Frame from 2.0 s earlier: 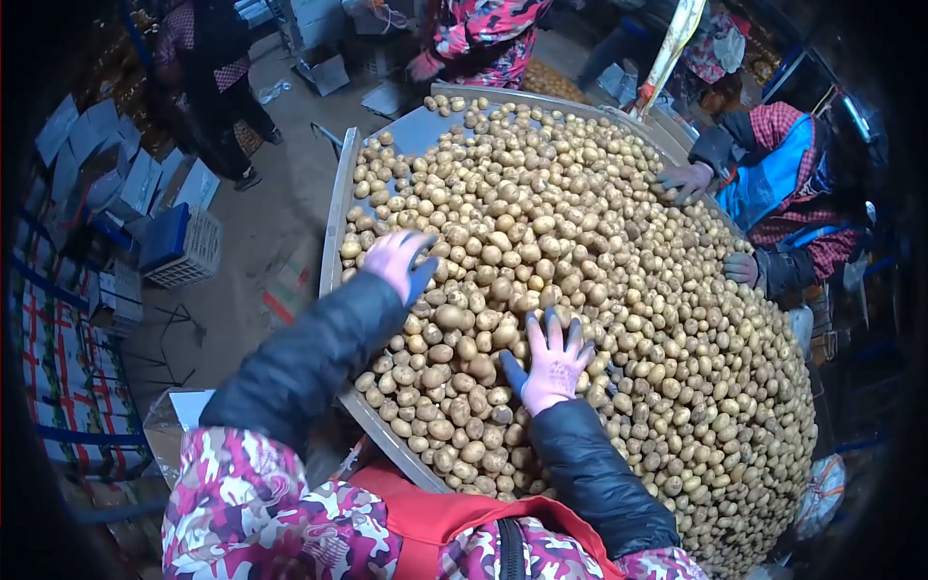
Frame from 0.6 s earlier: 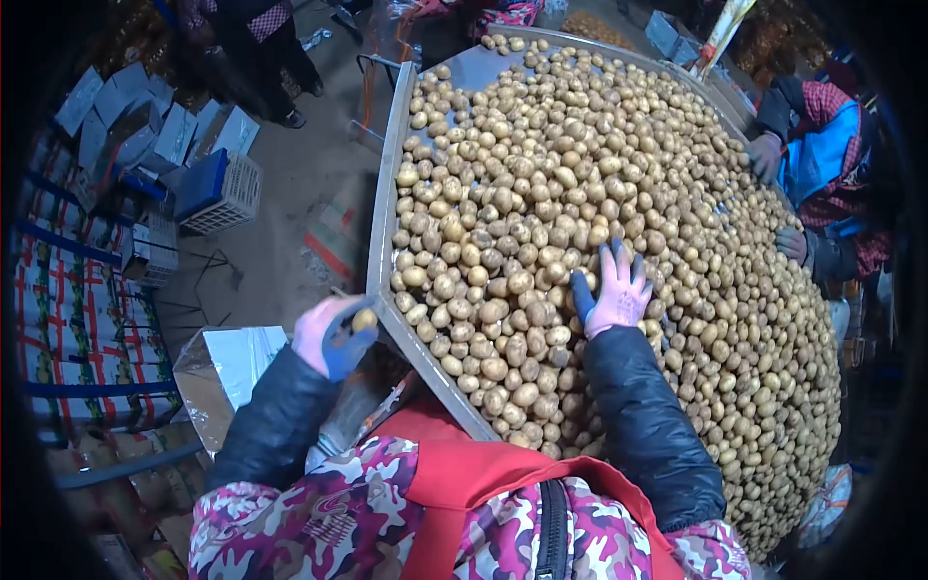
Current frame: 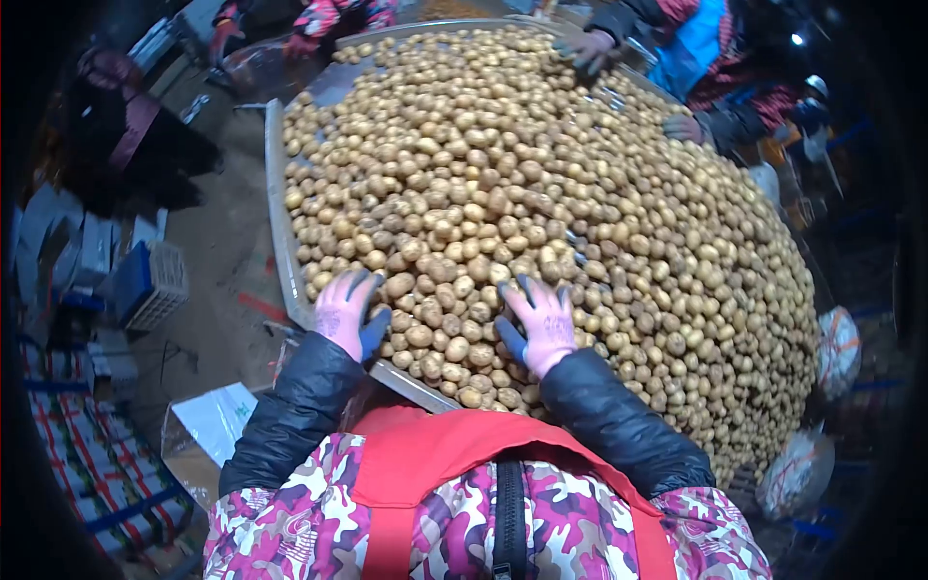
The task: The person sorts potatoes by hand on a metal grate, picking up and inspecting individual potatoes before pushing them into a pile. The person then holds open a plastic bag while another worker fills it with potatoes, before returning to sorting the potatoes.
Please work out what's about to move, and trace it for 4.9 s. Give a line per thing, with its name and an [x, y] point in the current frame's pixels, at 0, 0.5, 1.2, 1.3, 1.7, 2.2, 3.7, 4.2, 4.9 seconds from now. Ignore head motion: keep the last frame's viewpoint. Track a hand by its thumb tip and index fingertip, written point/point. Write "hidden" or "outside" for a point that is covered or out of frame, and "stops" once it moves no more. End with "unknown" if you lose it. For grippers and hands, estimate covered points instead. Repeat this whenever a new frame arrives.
small yellow potato: hidden hidden hidden hidden hidden hidden [566, 373] [618, 413] hidden
left hand: [385, 314]/[375, 275] [381, 307]/[376, 269] [384, 303]/[380, 265] [384, 303]/[378, 264] [489, 314]/[496, 284] [512, 351]/[514, 327] [521, 384]/[518, 376] [509, 412]/[524, 396] [430, 349]/[420, 314]
right hand: [501, 322]/[503, 289] [624, 372]/[659, 340] [581, 164]/[618, 133] [563, 152]/[592, 121] [524, 219]/[534, 187] [501, 381]/[517, 336] [550, 374]/[560, 364] [600, 403]/[604, 406] [569, 414]/[604, 359]

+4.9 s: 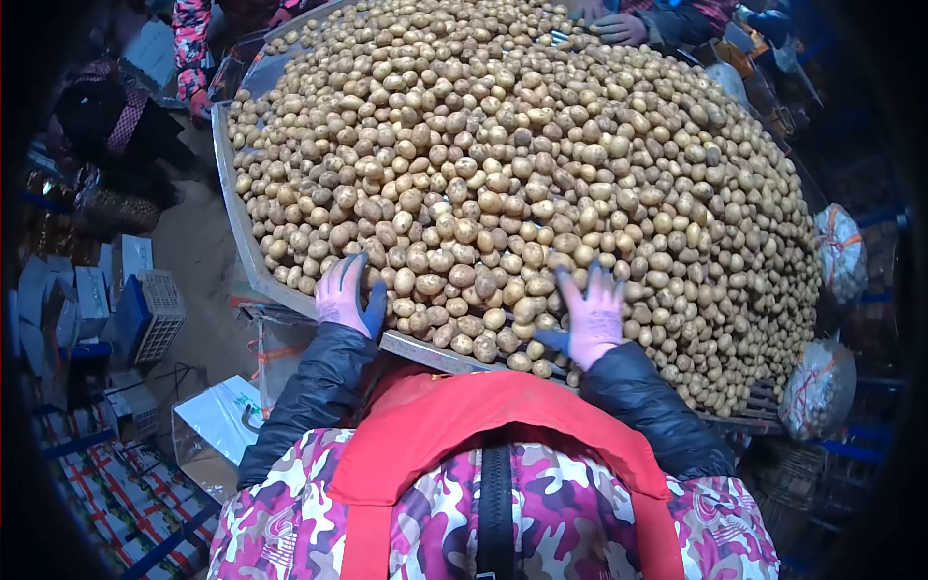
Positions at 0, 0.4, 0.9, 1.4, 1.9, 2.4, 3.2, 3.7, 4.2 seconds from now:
round yellow potato with dark spots: hidden hidden hidden [468, 175] [492, 255] [493, 268] [508, 280] [497, 283] hidden
left hand: [376, 288]/[359, 254] [375, 285]/[361, 255] [374, 284]/[361, 258] [369, 283]/[358, 260] [370, 283]/[358, 261] [499, 297]/[478, 256] [500, 299]/[489, 249] [499, 303]/[492, 267] [316, 353]/[282, 338]
right hand: [538, 336]/[563, 270] [478, 222]/[490, 160] [448, 150]/[458, 108] [467, 189]/[468, 168] [496, 264]/[500, 226] [511, 284]/[507, 257] [509, 301]/[510, 262] [511, 304]/[509, 268] [517, 289]/[515, 265]

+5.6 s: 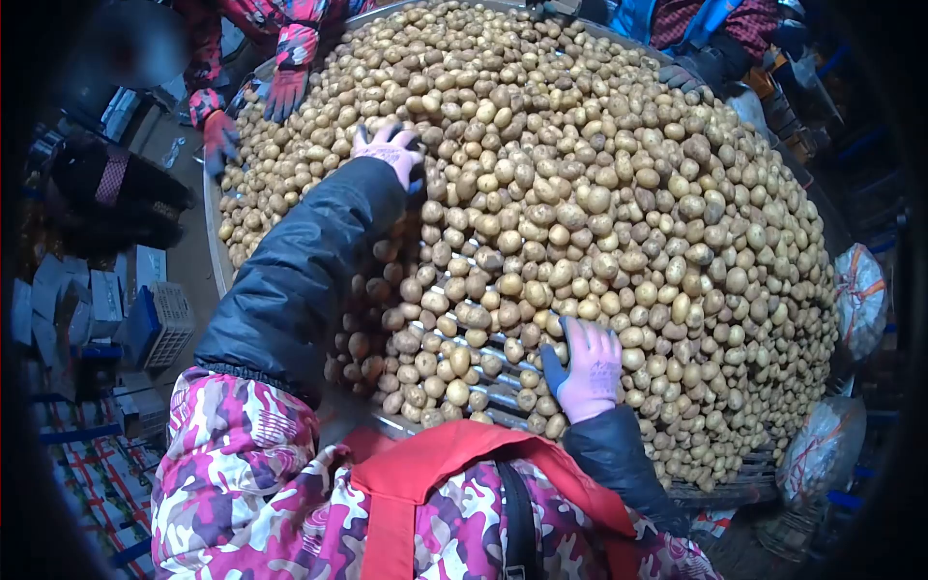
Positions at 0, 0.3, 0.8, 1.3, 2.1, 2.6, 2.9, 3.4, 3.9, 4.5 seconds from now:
left hand: [416, 181]/[419, 164] [383, 251]/[386, 227] [307, 329]/[292, 300] [298, 324]/[276, 306] stops
right hand: [548, 349]/[566, 321] [544, 351]/[564, 320] [587, 399]/[616, 349] [531, 235]/[569, 167] [379, 240]/[394, 181] [411, 370]/[403, 323] [590, 421]/[618, 380] [549, 386]/[574, 325] [465, 251]/[463, 188] [424, 258]/[422, 219]

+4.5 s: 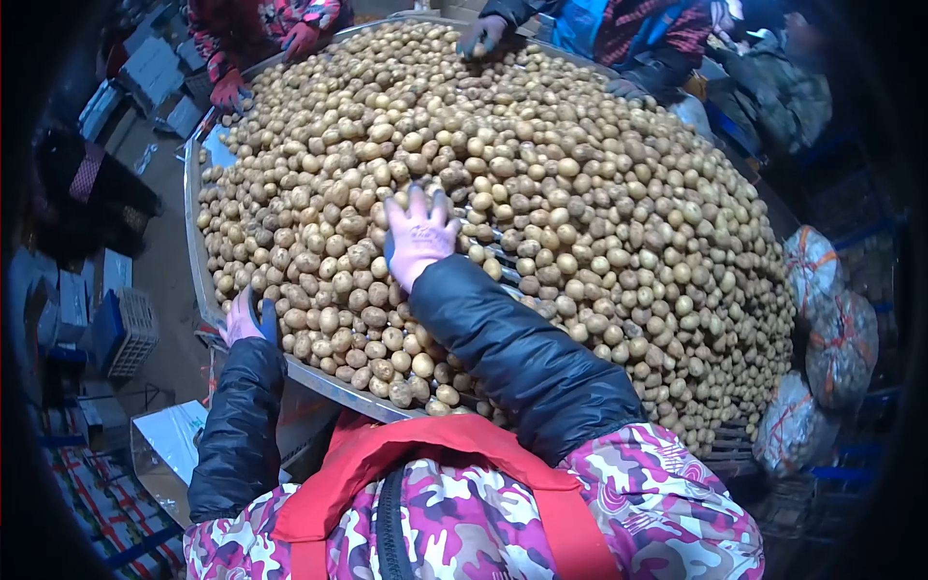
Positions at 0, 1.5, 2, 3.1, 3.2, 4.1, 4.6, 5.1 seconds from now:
right hand: [392, 234]/[392, 200] [470, 246]/[511, 186] [442, 173]/[466, 118] [350, 262]/[342, 222] [357, 282]/[347, 242] [481, 352]/[476, 309] [394, 256]/[402, 200] [577, 296]/[622, 256]

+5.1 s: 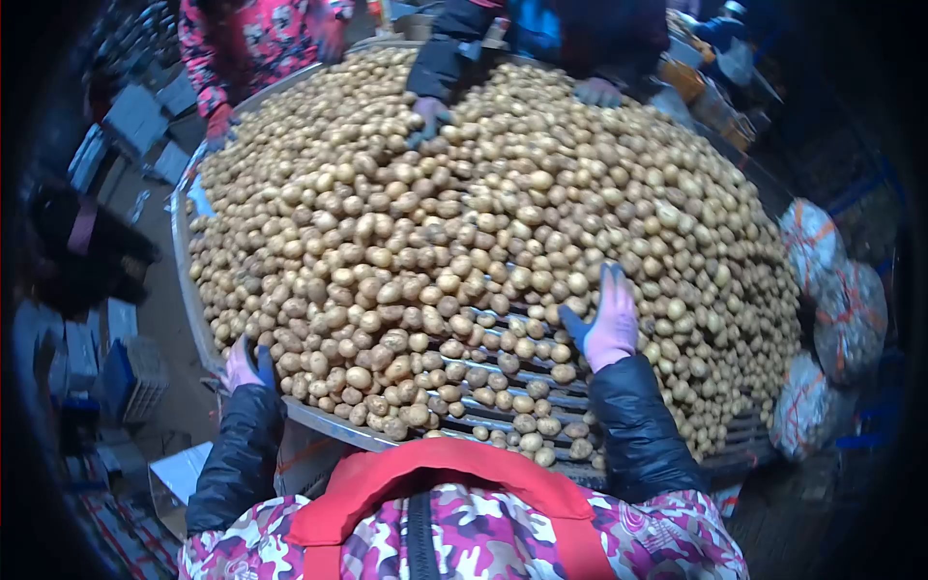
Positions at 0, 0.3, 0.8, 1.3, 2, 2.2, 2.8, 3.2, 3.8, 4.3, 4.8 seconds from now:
left hand: [264, 349]/[244, 335] [264, 350]/[244, 335] [265, 352]/[244, 336] [264, 351]/[244, 336] [265, 350]/[244, 337] [264, 350]/[244, 336] [236, 298]/[218, 275] [243, 211]/[226, 204] [296, 212]/[288, 186] [284, 179]/[273, 170] [250, 258]/[239, 242]
right hand: [564, 312]/[606, 266] [515, 243]/[549, 199] [420, 151]/[454, 123] [335, 188]/[356, 143] [418, 353]/[410, 316] [441, 371]/[445, 334] [435, 363]/[445, 331] [439, 361]/[446, 333] [441, 362]/[448, 331] [442, 361]/[451, 335] [439, 353]/[450, 337]

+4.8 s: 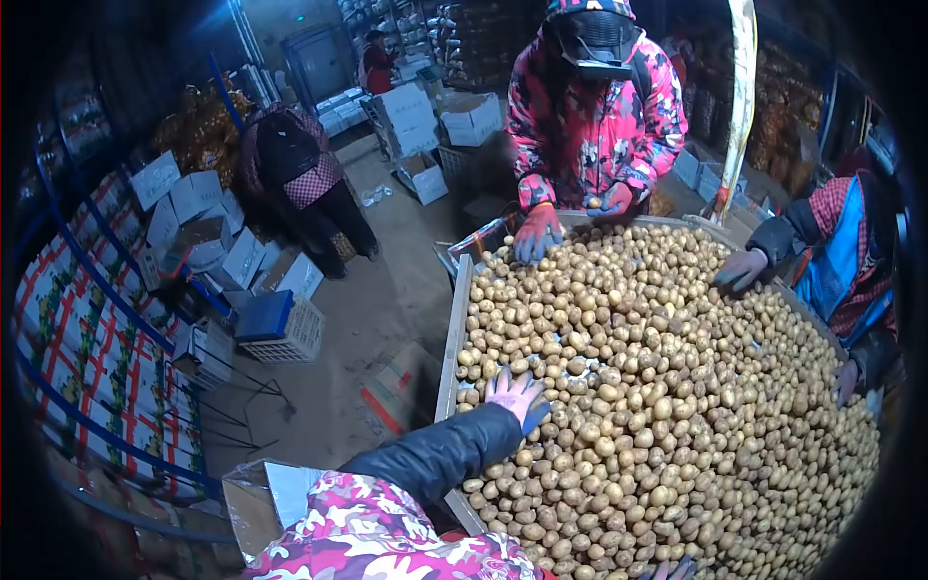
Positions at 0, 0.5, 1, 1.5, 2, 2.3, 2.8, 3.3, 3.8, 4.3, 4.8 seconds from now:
round yellow potato: hidden hidden hidden hidden hidden hidden hidden hidden [575, 321] [562, 351] hidden
left hand: [547, 414]/[538, 385] [608, 424]/[614, 387] [574, 362]/[569, 329] [514, 414]/[516, 393] [558, 458]/[581, 436] [589, 403]/[594, 375] [525, 325]/[516, 308] [586, 305]/[576, 291] [561, 324]/[583, 316] [560, 361]/[567, 331] [556, 410]/[545, 371]

